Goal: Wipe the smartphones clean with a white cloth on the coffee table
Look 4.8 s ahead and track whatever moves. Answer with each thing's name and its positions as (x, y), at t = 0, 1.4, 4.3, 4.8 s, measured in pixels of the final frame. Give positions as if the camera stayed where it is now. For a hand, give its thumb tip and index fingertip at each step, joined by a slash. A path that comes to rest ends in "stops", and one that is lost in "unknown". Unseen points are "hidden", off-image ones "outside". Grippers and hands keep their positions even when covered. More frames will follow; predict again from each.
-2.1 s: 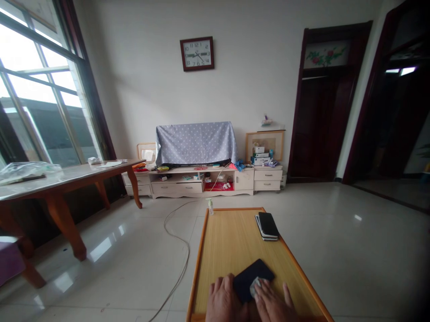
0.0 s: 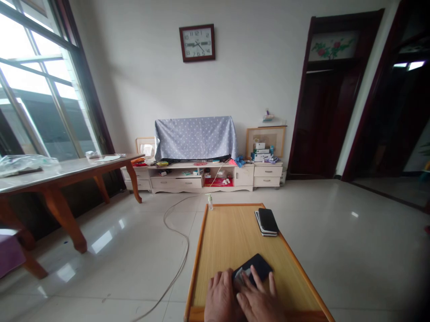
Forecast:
small white cloth: (241, 277) (256, 253) (253, 257) (261, 253)
right hand: (240, 291)/(235, 278) (252, 265)/(248, 254) (255, 268)/(247, 258) (258, 266)/(252, 255)

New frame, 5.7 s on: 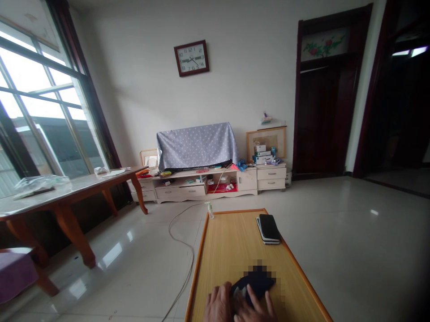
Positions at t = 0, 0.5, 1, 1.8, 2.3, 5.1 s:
small white cloth: (241, 292) (248, 297) (252, 297) (264, 275) (257, 274) (269, 275)
right hand: (236, 309)/(231, 298) (243, 316)/(239, 300) (249, 312)/(244, 299) (255, 288)/(253, 281) (250, 287)/(247, 279) (274, 273)/(269, 271)

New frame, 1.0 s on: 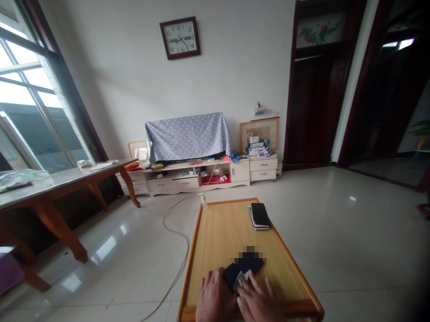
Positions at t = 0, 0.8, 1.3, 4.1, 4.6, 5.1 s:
red smartphone with black screen: (242, 269) (239, 270) (237, 271) (245, 269) (248, 264) (253, 268)
small white cloth: (243, 278) (255, 258) (248, 258) (259, 258) (258, 250) (265, 244)
right hand: (240, 292)/(236, 281) (246, 270)/(244, 264) (241, 270)/(239, 262) (264, 256)/(259, 254) (261, 247)/(258, 251) (267, 241)/(263, 247)

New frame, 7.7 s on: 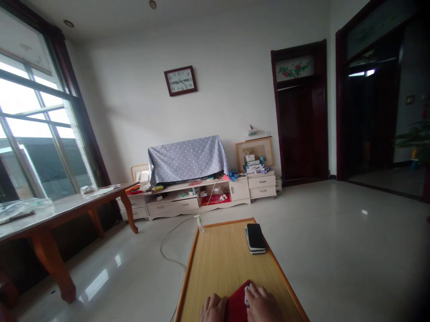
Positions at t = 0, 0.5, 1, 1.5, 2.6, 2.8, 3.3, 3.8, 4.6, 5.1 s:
red smartphone with black screen: (240, 301) (235, 310) (231, 311) (228, 306) (228, 303) (228, 303) (226, 304) (231, 299) (228, 303) (231, 300)
small white cloth: (248, 293) (247, 296) (243, 296) (239, 292) (244, 286) (239, 290) (233, 289) (220, 293) (234, 290) (227, 303)
left hand: outside/(229, 302) outside/(218, 304) outside/(216, 305) outside/(217, 307) outside/(216, 306) outside/(214, 300) outside/(211, 296) outside/(210, 293) outside/(212, 297) outside/(213, 300)
right hand: (254, 312)/(243, 290) (258, 297)/(248, 277) (243, 319)/(239, 294) (239, 310)/(236, 291) (236, 304)/(237, 290) (226, 317)/(228, 300) (223, 310)/(223, 297) (217, 309)/(215, 298) (227, 303)/(227, 293) outside/(216, 311)

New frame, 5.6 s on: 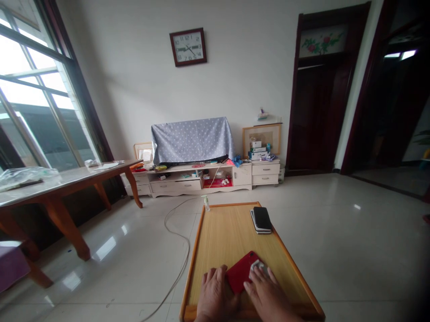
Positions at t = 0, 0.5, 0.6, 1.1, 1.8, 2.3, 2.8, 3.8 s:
small white cloth: (257, 267) (261, 266) (253, 275) (252, 269) (244, 265) (240, 261) (254, 251) (250, 263)
right hand: (243, 287)/(247, 273) (250, 278)/(250, 271) (241, 293)/(240, 283) (239, 288)/(240, 274) (236, 281)/(234, 269) (235, 274)/(231, 266) (244, 262)/(243, 254) (243, 280)/(240, 267)

